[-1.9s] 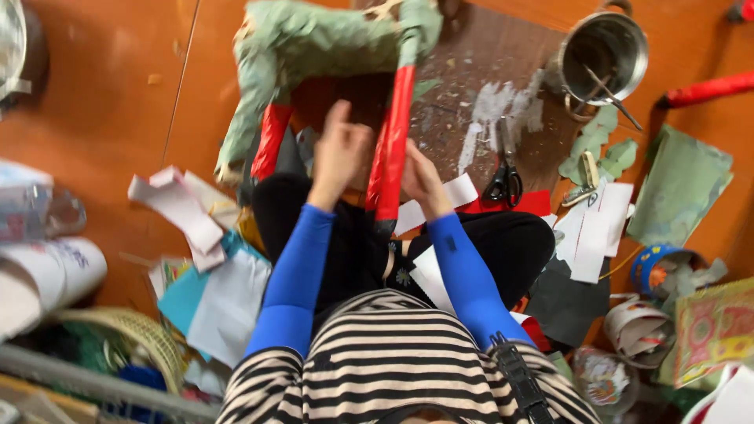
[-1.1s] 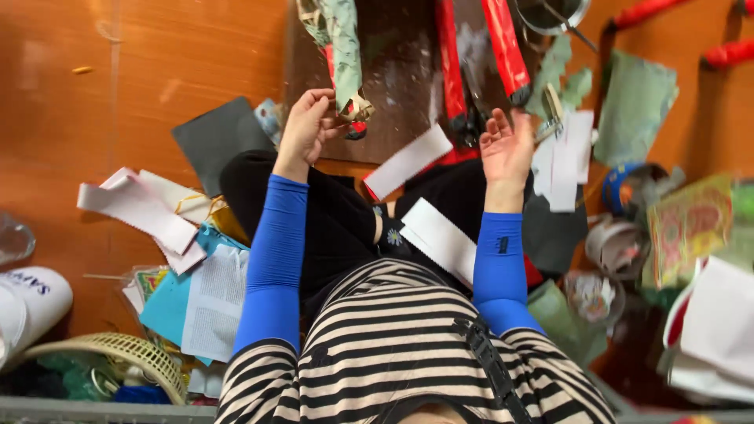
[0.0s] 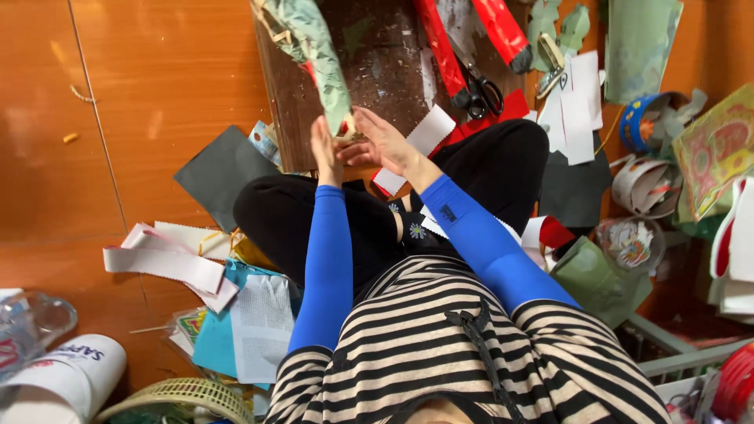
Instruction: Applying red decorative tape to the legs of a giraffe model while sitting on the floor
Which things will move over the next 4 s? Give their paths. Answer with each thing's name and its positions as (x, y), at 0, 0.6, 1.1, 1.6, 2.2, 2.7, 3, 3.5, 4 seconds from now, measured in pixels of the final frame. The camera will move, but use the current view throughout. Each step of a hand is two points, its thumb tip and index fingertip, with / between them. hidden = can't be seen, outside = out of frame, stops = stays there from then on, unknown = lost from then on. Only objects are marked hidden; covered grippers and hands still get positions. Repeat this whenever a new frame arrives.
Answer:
paper-covered bamboo giraffe model: (309, 35) outside outside stops
black paper sheet: hidden hidden hidden hidden (523, 174) (574, 143) (397, 138) (369, 123) (351, 151)
black paper sheet: hidden hidden hidden hidden hidden hidden (437, 108) (402, 170) (539, 84)
left hand: (323, 115)/(331, 110) (261, 140)/(275, 131) (272, 179)/(286, 170) (268, 177)/(279, 171) (270, 179)/(280, 171) (323, 174)/(336, 173) (366, 170)/(395, 180) (360, 161)/(357, 139) (323, 158)/(310, 133)
right hand: (358, 112)/(348, 110) (537, 152)/(535, 156) (494, 179)/(507, 175) (494, 191)/(504, 184) (519, 174)/(510, 184) (558, 155)/(573, 154) (409, 150)/(418, 149) (449, 104)/(443, 103) (548, 117)/(594, 87)

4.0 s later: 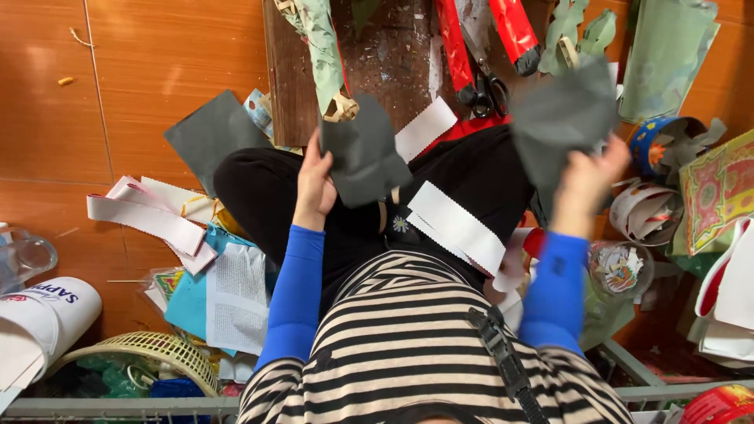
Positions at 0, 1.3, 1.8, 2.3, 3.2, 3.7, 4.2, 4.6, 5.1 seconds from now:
paper-covered bamboo giraffe model: (318, 35) (318, 35) (318, 35) (318, 35) outside (298, 14) (313, 27) (278, 8) outside
black paper sheet: (363, 151) (349, 121) (323, 106) (330, 152) (359, 117) (347, 121) (352, 130) (328, 124) (322, 144)
black paper sheet: (563, 118) (599, 126) stops
left hand: (334, 153)/(324, 126) (317, 120)/(331, 114) (316, 128)/(309, 109) (301, 126)/(309, 121) (334, 90)/(322, 93) (349, 101)/(337, 95) (354, 102)/(345, 97) (317, 89)/(319, 98) (305, 106)/(316, 114)
right hand: (565, 151)/(617, 130) (393, 141)/(393, 75) (342, 105)/(348, 97) (323, 135)/(321, 111) (361, 150)/(369, 107) (357, 122)/(364, 86) (366, 113)/(358, 107) (442, 201)/(459, 190) (448, 200)/(460, 197)

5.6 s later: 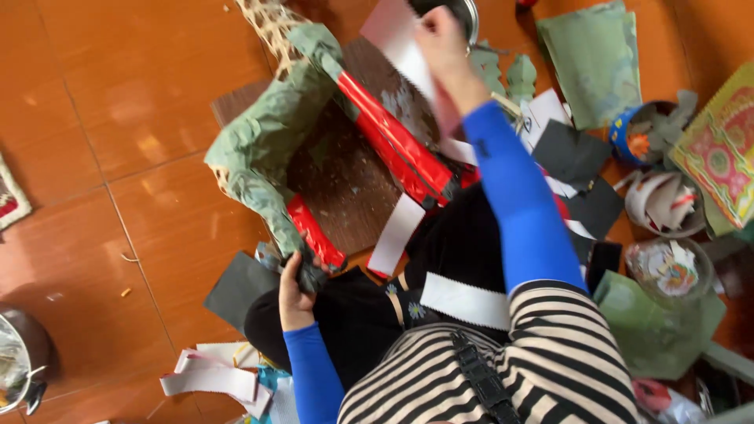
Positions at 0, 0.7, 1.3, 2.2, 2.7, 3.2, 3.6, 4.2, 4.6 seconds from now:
paper-covered bamboo giraffe model: (273, 124) (272, 108) (277, 111) (266, 154) (266, 154) (272, 156) stops
black paper sheet: (309, 273) (314, 260) (330, 234) (339, 240) (339, 240) (343, 238) (345, 241) (348, 245) hidden
long red paper strip with white back: (412, 59) (431, 85) (412, 124) (378, 185) (376, 184) (378, 180) (379, 177) (338, 199) (282, 218)
left hand: (297, 255)/(304, 236) (299, 245)/(314, 240) (316, 217)/(330, 214) (313, 226)/(318, 228) (320, 230)/(318, 228) (334, 219)/(318, 209) (332, 220)/(323, 215) (321, 233)/(299, 224) (266, 200)/(248, 195)
right hand: (418, 29)/(420, 26) (408, 39)/(409, 31) (413, 109)/(394, 110) (350, 224)/(368, 253) (349, 216)/(362, 214) (350, 217)/(358, 206) (323, 231)/(320, 203) (324, 217)/(324, 212) (319, 249)/(316, 214)

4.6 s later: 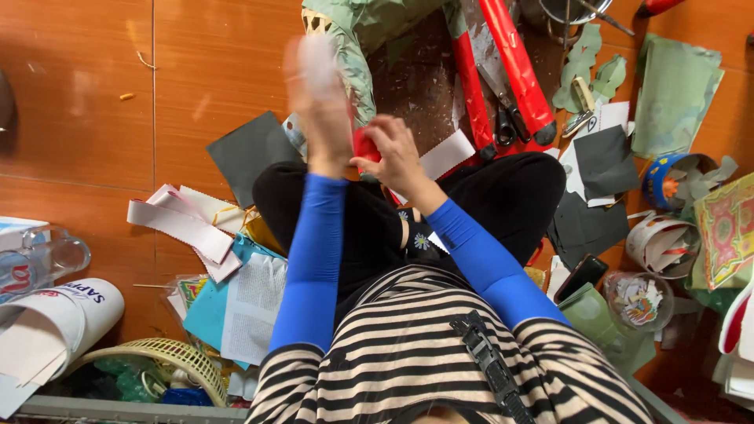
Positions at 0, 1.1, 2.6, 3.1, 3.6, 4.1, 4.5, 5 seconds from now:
paper-covered bamboo giraffe model: (365, 24) (356, 33) (357, 26) (361, 16) (357, 5) (362, 8) (362, 0) (361, 2)
long red paper strip with white back: (342, 106) (439, 123) (399, 109) (327, 134) (377, 84) (374, 97) (362, 142) (356, 146)
left hand: (326, 77)/(312, 61) (381, 144)/(361, 125) (386, 132)/(353, 112) (319, 125)/(273, 122) (386, 99)/(330, 44) (374, 120)/(356, 112) (373, 124)/(347, 104) (317, 79)/(306, 62)
right hand: (351, 157)/(363, 118) (366, 138)/(377, 112) (381, 114)/(378, 118) (337, 100)/(350, 87) (369, 96)/(367, 118) (429, 94)/(451, 93) (332, 83)/(364, 66) (341, 77)/(357, 75)

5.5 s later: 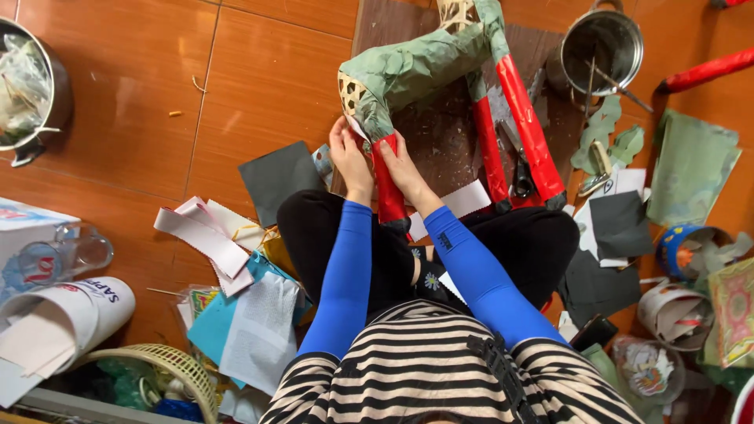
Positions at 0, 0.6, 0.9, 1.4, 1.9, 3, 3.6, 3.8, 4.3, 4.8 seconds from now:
paper-covered bamboo giraffe model: (418, 65) (418, 69) (414, 61) (323, 23) (213, 68) (294, 137) stops
black paper sheet: (396, 225) (401, 223) (386, 215) (374, 192) (344, 215) (368, 207) stops
long red paper strip with white back: (388, 177) (389, 176) (381, 166) (352, 104) (302, 135) (323, 156) stops
red paper strip with white back: (452, 285) (452, 285) (452, 285) (452, 285) (452, 285) (452, 285) (459, 274) (418, 229) (436, 249) (446, 273)
left hand: (344, 127)/(342, 114) (364, 121)/(340, 105) (353, 112)/(339, 91) (266, 141)/(296, 134) (265, 182)/(231, 159) (268, 244)/(274, 255) (411, 233)/(443, 221) (370, 187)/(381, 179) (445, 249)/(459, 221) (444, 265)/(458, 236)
right hand: (378, 140)/(387, 127) (377, 142)/(384, 129) (365, 170)/(392, 139) (358, 138)/(351, 82) (330, 178)/(332, 122) (504, 215)/(508, 218) (455, 262)/(458, 256) (465, 283)/(467, 276) (456, 257)/(449, 257) (455, 257)/(456, 266)

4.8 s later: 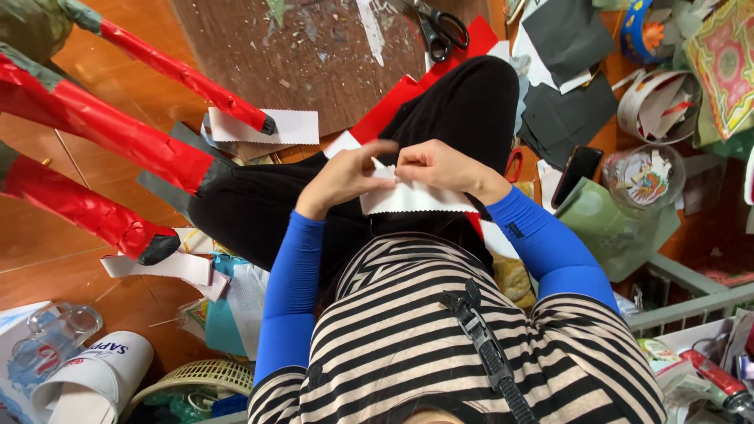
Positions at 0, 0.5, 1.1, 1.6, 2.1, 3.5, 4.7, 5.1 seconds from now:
red paper strip with white back: (401, 191) (367, 111) (328, 63) (327, 76) (323, 62) (332, 71) (321, 114) (243, 111)
thin glue stick: outside outside outside outside outside (406, 116) hidden outside
left hand: (391, 184)/(394, 147) (344, 122)/(345, 133) (348, 123)/(334, 110) (337, 126)/(325, 121) (338, 117)/(332, 114) (345, 126)/(348, 124) (333, 130)/(312, 106) (247, 114)/(214, 94)
right hand: (399, 171)/(405, 180) (355, 109)/(352, 112) outside outside outside (427, 135)/(416, 114) outside (322, 123)/(315, 119)

